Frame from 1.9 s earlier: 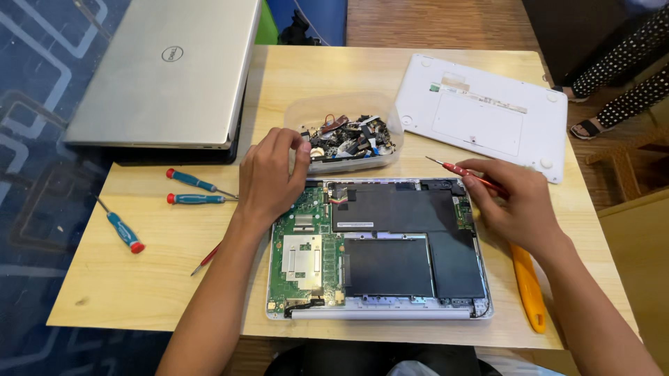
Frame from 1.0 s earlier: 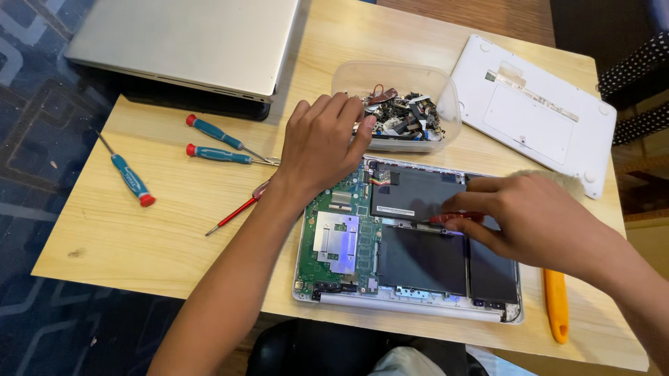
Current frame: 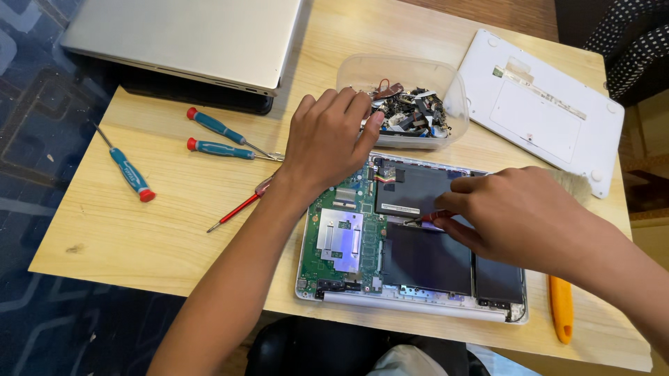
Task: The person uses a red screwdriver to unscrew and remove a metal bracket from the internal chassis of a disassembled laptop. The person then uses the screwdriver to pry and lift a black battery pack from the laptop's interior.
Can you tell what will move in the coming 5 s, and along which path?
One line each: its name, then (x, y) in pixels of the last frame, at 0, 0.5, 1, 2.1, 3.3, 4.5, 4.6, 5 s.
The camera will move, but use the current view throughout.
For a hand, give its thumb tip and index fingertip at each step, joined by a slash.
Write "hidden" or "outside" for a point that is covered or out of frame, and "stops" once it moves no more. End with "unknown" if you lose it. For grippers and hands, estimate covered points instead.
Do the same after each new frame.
small red precision screwdriver: (435, 216) (426, 219) (421, 223) hidden (472, 232) (483, 230) (514, 203) (544, 190)
left hand: (378, 114)/(364, 115) (396, 143)/(388, 134) (396, 223)/(388, 222) (399, 220)/(384, 225) (408, 227)/(419, 229) (409, 229)/(419, 227) (410, 227)/(420, 225) (412, 227)/(425, 225)
right hand: (440, 219)/(441, 214) (431, 213)/(472, 224) (437, 219)/(468, 241) (454, 229)/(456, 243) (484, 230)/(505, 242) (490, 241)/(495, 234) (516, 213)/(526, 208) (543, 197)/(546, 195)

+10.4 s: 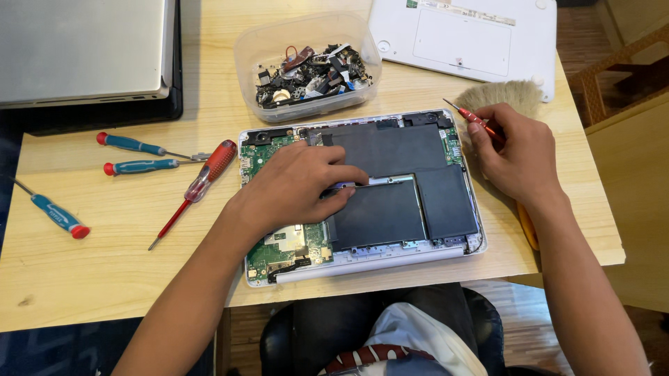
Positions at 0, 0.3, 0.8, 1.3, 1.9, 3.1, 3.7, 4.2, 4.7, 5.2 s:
small red precision screwdriver: (474, 120) (472, 120) (472, 120) (474, 120) (446, 168) (399, 175) (389, 177) (396, 174) (383, 178) (391, 178)
left hand: (350, 188)/(364, 182) (350, 188)/(364, 182) (350, 188)/(363, 184) (349, 188)/(361, 183) (349, 191)/(351, 171) (346, 188)/(364, 186) (342, 188)/(364, 188) (343, 188)/(365, 185) (346, 191)/(350, 189) (346, 192)/(355, 188)
right hand: (475, 127)/(475, 122) (473, 128)/(475, 123) (473, 128)/(474, 122) (473, 128)/(474, 120) (438, 178)/(436, 168) (395, 173)/(447, 173) (422, 162)/(423, 176) (406, 160)/(403, 159) (401, 174)/(411, 175) (411, 165)/(433, 172)

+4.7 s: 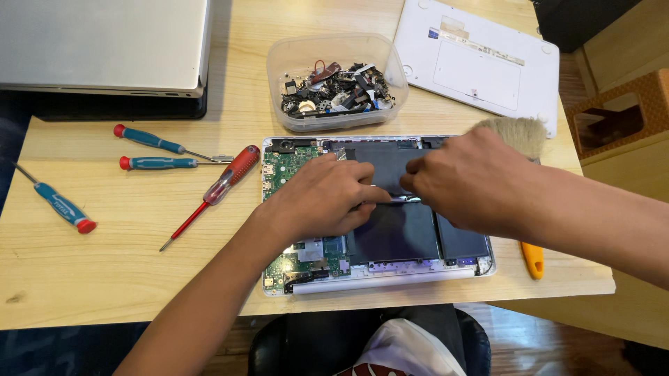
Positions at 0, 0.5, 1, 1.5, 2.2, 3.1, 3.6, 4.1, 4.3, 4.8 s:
small red precision screwdriver: (411, 195) (416, 196) (398, 198) (416, 196) hidden (408, 196) (425, 198) (422, 195) (408, 195) (425, 194)
left hand: (372, 205)/(374, 203) (371, 206)/(378, 203) (371, 206)/(378, 201) (370, 206)/(376, 203) (371, 207)/(380, 202) (366, 205)/(375, 210) (371, 205)/(387, 202) (368, 204)/(382, 204) (366, 204)/(371, 207) (371, 207)/(385, 202)
right hand: (429, 193)/(438, 195) (437, 186)/(458, 194) (430, 189)/(435, 203) (436, 185)/(455, 194) (428, 190)/(443, 204) (450, 194)/(456, 210) (415, 216)/(478, 212) (449, 189)/(463, 203) (439, 195)/(455, 208) (421, 189)/(471, 212)

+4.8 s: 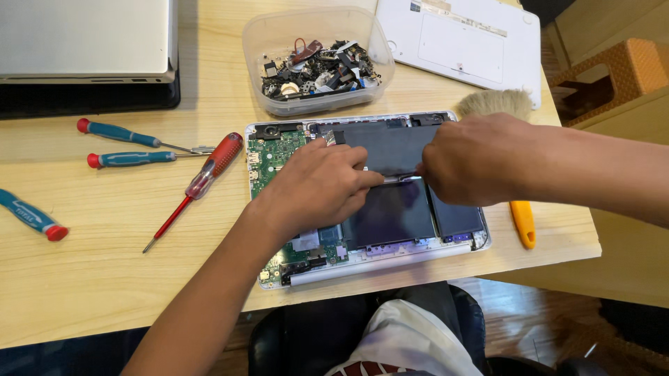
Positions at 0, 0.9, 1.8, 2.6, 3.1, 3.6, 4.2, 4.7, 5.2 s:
small red precision screwdriver: (418, 172) (417, 175) (410, 177) (399, 180) hidden hidden hidden (425, 170) (423, 153)
left hand: (363, 190)/(377, 184) (364, 189)/(368, 189) (365, 190)/(372, 187) (364, 189)/(373, 186) (365, 187)/(370, 184) (366, 188)/(369, 187) (367, 187)/(374, 183) (387, 174)/(394, 167) (389, 159)/(394, 154)
right hand: (414, 168)/(465, 188) (441, 169)/(470, 181) (442, 169)/(462, 183) (434, 176)/(441, 187) (425, 179)/(429, 191) (426, 166)/(433, 182) (429, 161)/(432, 178) (458, 147)/(453, 160) (421, 154)/(457, 149)

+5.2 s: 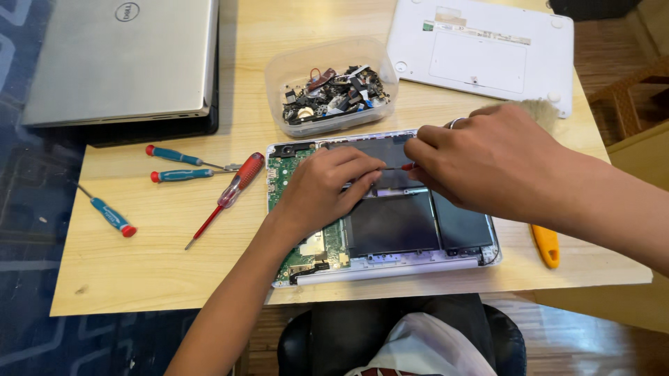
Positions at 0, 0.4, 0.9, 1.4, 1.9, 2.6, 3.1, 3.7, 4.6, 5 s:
small red precision screwdriver: (412, 167) (384, 124) (381, 148) (384, 148) (400, 148) (393, 167) (380, 181) (359, 189) (348, 189) (342, 189)
left hand: (378, 173)/(384, 168) (272, 128)/(266, 148) (209, 160)/(197, 176) (192, 150)/(179, 169) (285, 142)/(273, 154) (353, 181)/(351, 181) (347, 192)/(355, 191) (341, 193)/(345, 196) (333, 181)/(330, 175) (339, 194)/(333, 199)
right hand: (408, 167)/(445, 162) (379, 128)/(392, 121) (378, 152)/(387, 145) (380, 151)/(388, 145) (400, 154)/(406, 153) (390, 172)/(405, 168) (375, 184)/(397, 181) (377, 167)/(386, 186) (367, 187)/(379, 190) (353, 196)/(381, 193)

